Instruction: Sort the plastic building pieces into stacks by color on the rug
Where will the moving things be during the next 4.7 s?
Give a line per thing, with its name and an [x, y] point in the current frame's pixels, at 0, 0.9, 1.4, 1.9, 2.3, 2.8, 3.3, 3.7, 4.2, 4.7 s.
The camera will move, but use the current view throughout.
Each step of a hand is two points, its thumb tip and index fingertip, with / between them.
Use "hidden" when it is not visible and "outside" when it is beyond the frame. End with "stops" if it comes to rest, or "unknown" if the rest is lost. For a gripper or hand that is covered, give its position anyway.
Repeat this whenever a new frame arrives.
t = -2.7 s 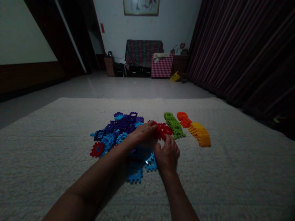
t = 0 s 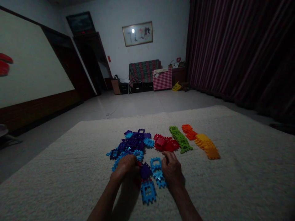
red round-hole piece: hidden hidden hidden [136, 168] [136, 168] [129, 163] [126, 155] [128, 148] [159, 143] hidden
solid purple square piece: [145, 171] [145, 171] [145, 171] [145, 171] [145, 171] [135, 172] [133, 163] hidden hidden hidden
left hand: [136, 168]/[135, 171] [137, 146]/[136, 153] [151, 139]/[155, 137] [134, 167]/[133, 164] [133, 171]/[131, 166] [128, 165]/[127, 161] [124, 159]/[125, 150] [128, 150]/[129, 146] [150, 142]/[149, 138] [136, 189]/[140, 186]
right hand: [166, 158]/[161, 154] [166, 158]/[161, 154] [167, 157]/[162, 153] [166, 158]/[161, 155] [165, 158]/[161, 156] [166, 158]/[161, 155] [166, 158]/[161, 155] [169, 155]/[166, 151] stops

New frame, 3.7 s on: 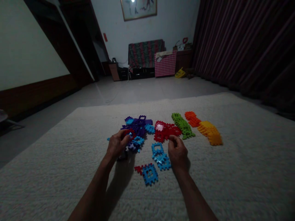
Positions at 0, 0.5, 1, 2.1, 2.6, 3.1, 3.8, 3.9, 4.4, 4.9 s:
light blue four-pane window piece: [150, 174] [150, 174] [150, 174] [150, 174] [150, 174] [150, 174] [150, 179] [146, 185] stops
light blue square frame piece: [159, 157] [159, 157] [159, 157] [159, 157] [159, 157] [159, 157] [159, 157] [152, 160] [149, 160] [145, 161]
light blue window piece: [164, 163] [164, 163] [164, 163] [164, 163] [164, 163] [164, 163] [164, 163] [154, 166] [152, 166] [150, 165]
light blue arch frame piece: [158, 148] [158, 148] [158, 148] [158, 148] [158, 148] [158, 148] [158, 148] [150, 149] [148, 149] [146, 149]
red round-hole piece: [130, 133] [161, 130] hidden hidden hidden hidden hidden hidden hidden hidden
left hand: [129, 135]/[130, 132] [151, 128]/[151, 124] [137, 171]/[142, 169] [148, 129]/[150, 123] [149, 134]/[150, 127] [140, 139]/[144, 131] [148, 148]/[150, 149] [146, 146]/[149, 144] [157, 160]/[158, 155] [158, 122]/[160, 120]
right hand: [172, 141]/[168, 137] [172, 140]/[170, 136] [170, 141]/[168, 137] [171, 141]/[169, 137] [171, 141]/[169, 137] [171, 141]/[169, 137] [160, 147]/[156, 147] [157, 148]/[153, 148] [164, 146]/[161, 144] unknown

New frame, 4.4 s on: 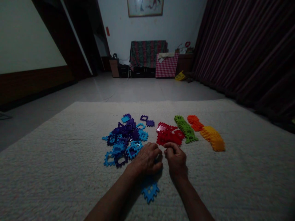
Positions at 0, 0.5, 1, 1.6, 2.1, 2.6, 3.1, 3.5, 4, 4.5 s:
left hand: [161, 163]/[161, 158] [162, 124]/[164, 121] [162, 118]/[160, 122] [147, 124]/[148, 122] [148, 140]/[148, 140] [152, 148]/[152, 148] [154, 148]/[153, 148] [153, 144]/[154, 146] stops

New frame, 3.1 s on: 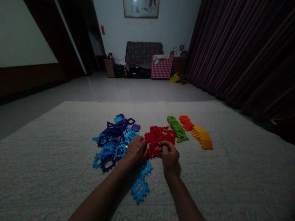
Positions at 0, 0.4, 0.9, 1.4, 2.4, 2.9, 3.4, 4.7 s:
solid red square piece: hidden hidden [149, 135] [149, 135] [149, 134] [148, 133] [159, 119] [160, 119]
right hand: [163, 146]/[160, 144] [162, 146]/[160, 144] [162, 147]/[159, 145] [161, 149]/[158, 147] [151, 137]/[147, 130] [148, 134]/[146, 134] [159, 116]/[157, 117] [152, 132]/[148, 130]

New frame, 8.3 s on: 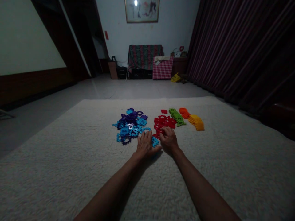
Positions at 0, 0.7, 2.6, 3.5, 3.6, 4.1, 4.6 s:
left hand: [159, 147]/[152, 132] [146, 140]/[147, 135] [154, 109]/[156, 109] [150, 110]/[150, 106] [150, 111]/[152, 108] stops
right hand: [161, 134]/[159, 131] [159, 135]/[158, 131] [163, 134]/[160, 129] [162, 115]/[162, 114] [160, 117]/[161, 115] [162, 112]/[162, 110] [162, 116]/[164, 118]

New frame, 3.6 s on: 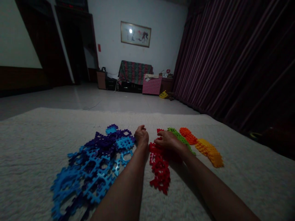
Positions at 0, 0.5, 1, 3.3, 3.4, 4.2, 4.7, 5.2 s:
right hand: [157, 140]/[157, 138] [159, 133]/[158, 131] [159, 140]/[162, 144] [172, 162]/[169, 153] [172, 162]/[169, 153] [173, 165]/[164, 149] [173, 163]/[166, 149] [171, 164]/[163, 148]

